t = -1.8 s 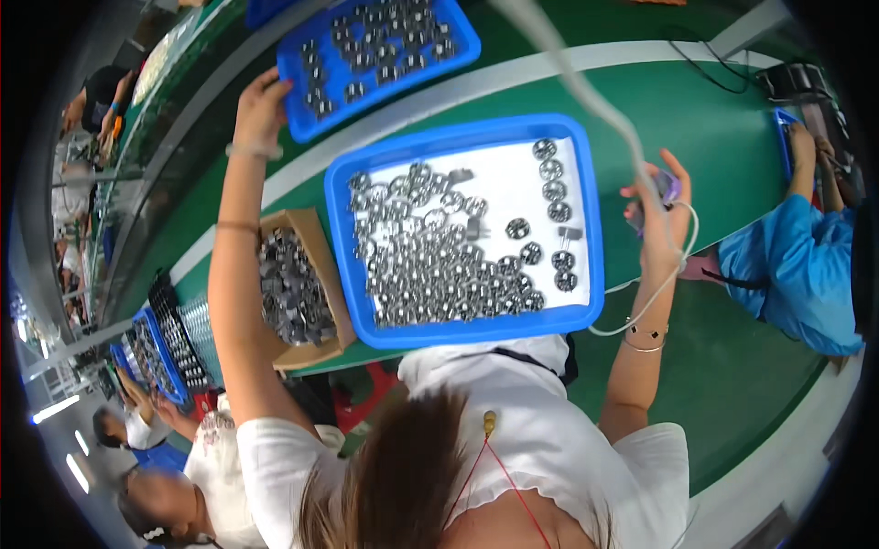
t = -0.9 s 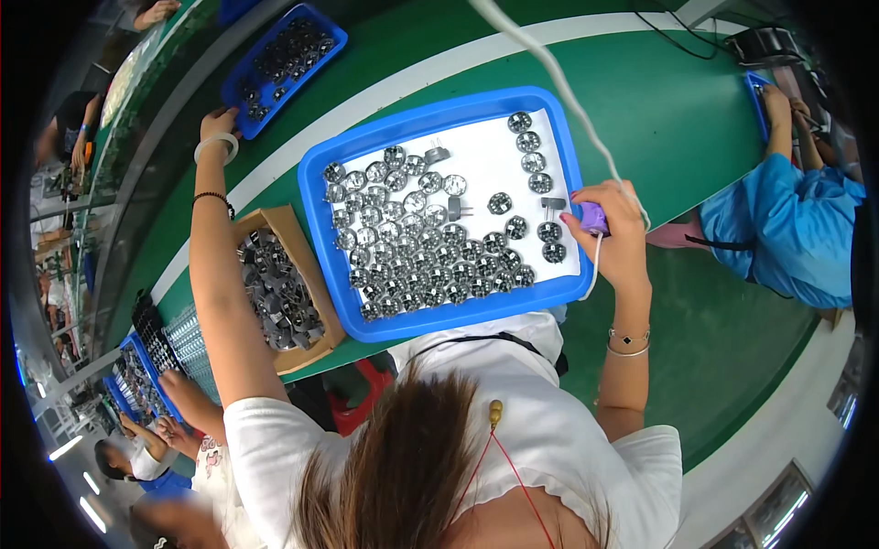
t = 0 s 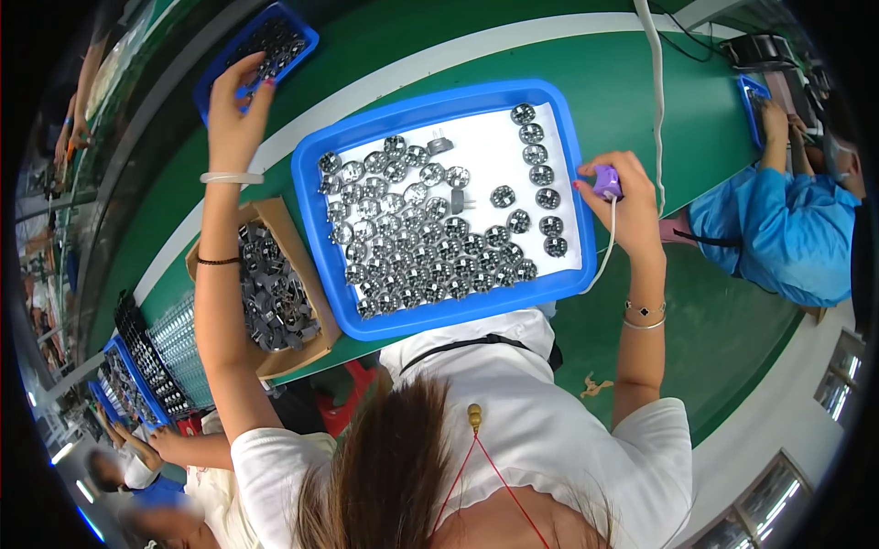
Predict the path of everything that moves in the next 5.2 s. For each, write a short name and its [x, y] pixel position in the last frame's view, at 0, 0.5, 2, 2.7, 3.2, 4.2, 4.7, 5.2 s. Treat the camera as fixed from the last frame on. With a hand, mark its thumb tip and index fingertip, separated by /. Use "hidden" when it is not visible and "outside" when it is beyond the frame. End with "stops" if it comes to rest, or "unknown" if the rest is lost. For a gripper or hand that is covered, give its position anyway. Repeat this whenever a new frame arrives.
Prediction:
purple tester with white cable: [606, 181] [632, 141] [631, 121] [636, 139] [665, 200] [658, 149] [673, 149] [659, 126]
orange fixture board: hidden outside [603, 36] [618, 59] [635, 109] [624, 127] stops
round circuit module: hidden hidden hidden hidden [588, 90] [622, 134] [589, 118] [588, 116]
round circuit module: hidden hidden [640, 66] [640, 66] [640, 66] [640, 66] [640, 66] [642, 84]
left hand: [271, 82]/[263, 57] outside outside [600, 5]/[574, 16] [580, 78]/[574, 79] [614, 147]/[632, 127] [584, 126]/[603, 109] [614, 113]/[634, 89]
right hand: [580, 189]/[591, 173] [606, 127]/[615, 126] [623, 98]/[624, 85] [630, 117]/[637, 103] [656, 177]/[664, 166] [627, 154]/[654, 129] [652, 149]/[678, 137] [635, 130]/[662, 109]

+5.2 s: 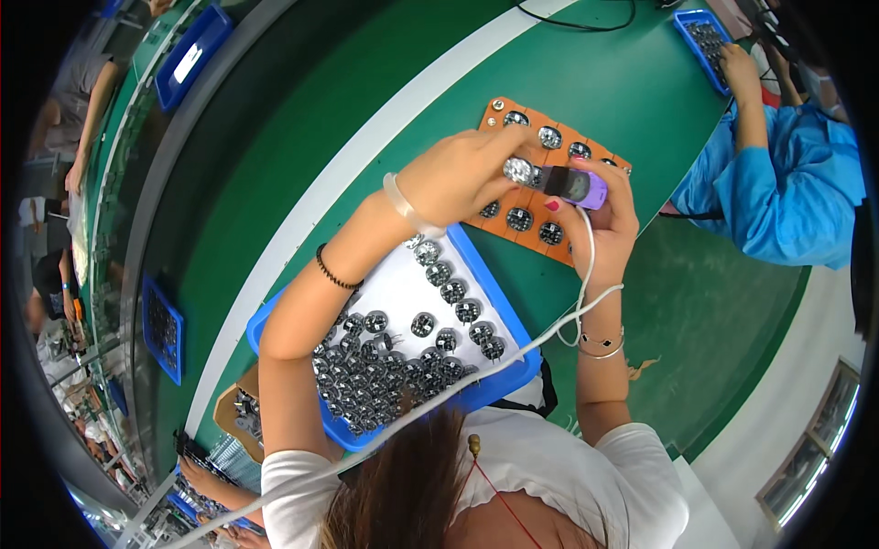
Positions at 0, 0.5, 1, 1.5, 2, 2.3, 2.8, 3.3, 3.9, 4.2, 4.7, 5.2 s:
purple tester with white cable: [574, 185] [597, 177] [593, 150] [607, 149] [612, 159] [622, 162] [654, 184] [668, 187] [649, 181] [667, 191] [642, 219] [642, 229]
round circuit module: [519, 170] [502, 161] stops
round circuit module: [549, 137] [549, 137] [549, 137] [549, 137] [566, 140] [567, 143] hidden hidden [535, 129] stops
round circuit module: [595, 200] [595, 200] [595, 200] [595, 200] [595, 200] [595, 200] [595, 200] [595, 200] [595, 200] [595, 200] [593, 203] [612, 206]
left hand: [515, 188]/[531, 146] [499, 176]/[517, 130] [524, 137]/[537, 101] [516, 139]/[532, 98] [559, 158]/[584, 116] [552, 154]/[582, 115] [584, 162]/[611, 128] [576, 158]/[605, 126] [613, 181]/[637, 148] [602, 170]/[622, 134] [587, 206]/[600, 187] [603, 216]/[613, 191]
right hand: [545, 202]/[573, 160] [582, 185]/[612, 154] [565, 166]/[593, 130] [584, 159]/[611, 133] [597, 167]/[620, 141] [609, 170]/[632, 145] [640, 188]/[660, 169] [660, 190]/[675, 175] [634, 186]/[655, 163] [661, 194]/[675, 178] [635, 224]/[652, 203] [613, 215]/[630, 215]

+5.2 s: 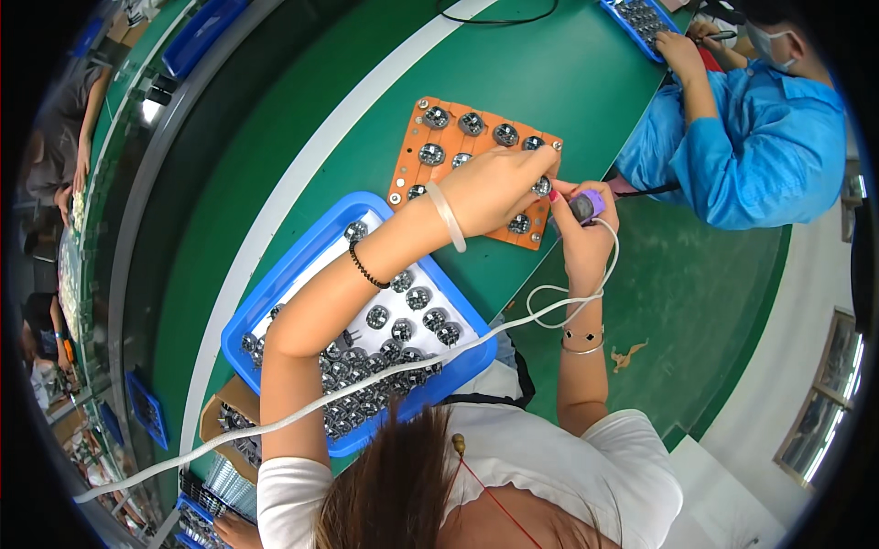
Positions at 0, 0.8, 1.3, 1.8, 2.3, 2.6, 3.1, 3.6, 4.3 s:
purple tester with white cable: [585, 206] [598, 199] [591, 194] [595, 210] [567, 214] [584, 219] [550, 217] [561, 224] [521, 242]
round circuit module: [461, 161] [461, 161] [461, 161] [492, 180] [524, 202] [509, 195] [485, 185] [464, 177] [464, 177]
round circuit module: [459, 210] [459, 210] [459, 210] [459, 210] [459, 210] [459, 210] [507, 200] [451, 221] [451, 221]
left hand: [539, 198]/[544, 171] [549, 206]/[562, 174] [550, 206]/[565, 170] [491, 183]/[513, 153] [516, 210]/[536, 169] [480, 191]/[500, 155] [496, 215]/[521, 173] [460, 189]/[469, 151] [469, 245]/[484, 210]
right hand: [554, 196]/[571, 194] [603, 176]/[598, 173] [601, 202]/[596, 180] [576, 212]/[598, 192] [537, 225]/[572, 193] [560, 226]/[594, 197] [510, 230]/[545, 192] [531, 234]/[569, 202] [492, 255]/[523, 218]

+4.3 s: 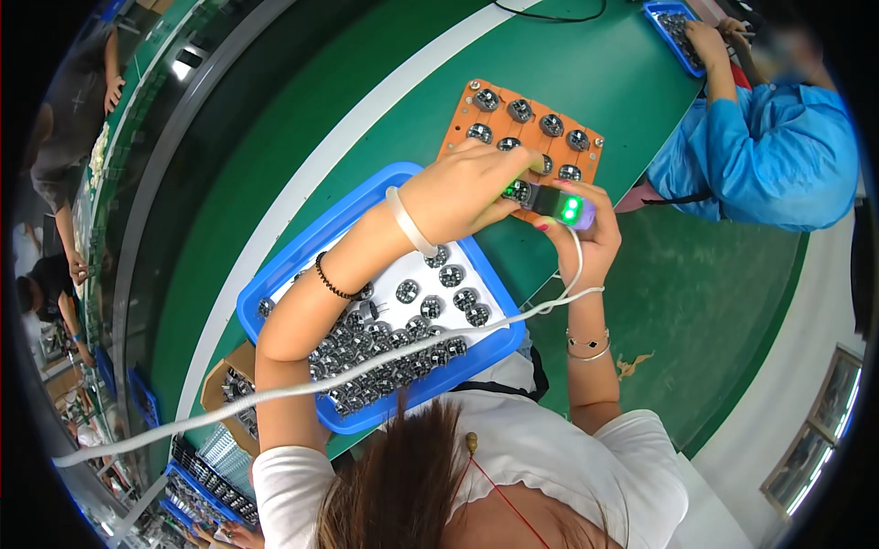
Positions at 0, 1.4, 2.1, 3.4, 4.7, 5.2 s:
purple tester with white cable: [563, 207] [624, 228] [611, 226] [472, 94] [418, 261] [412, 255]
orange fixture board: [519, 154] [519, 154] [519, 154] [374, 69] [314, 128] [314, 128]
round circuit module: hidden hidden hidden [257, 319] [377, 267] [386, 267]
left hand: [514, 207]/[532, 169] [556, 211]/[579, 198] [575, 225]/[595, 198] [266, 322]/[254, 305] [384, 275]/[376, 264] [390, 275]/[384, 264]
right hand: [535, 219]/[566, 184] [602, 235]/[629, 212] [584, 238]/[608, 204] [443, 112]/[451, 95] [409, 284]/[405, 247] [420, 273]/[416, 242]

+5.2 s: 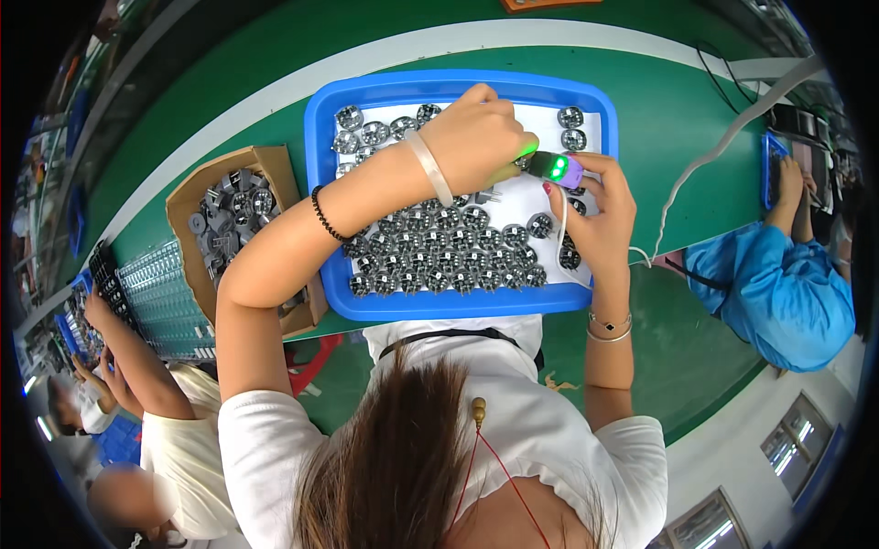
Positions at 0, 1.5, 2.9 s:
purple tester with white cable: [555, 167] [585, 189] [594, 258]
round circuit module: [523, 161] [549, 113] [549, 113]
left hand: [511, 171]/[513, 158] [529, 206]/[526, 194] [538, 173]/[542, 161]
right hand: [548, 188]/[568, 159] [592, 206]/[597, 174] [597, 272]/[616, 242]

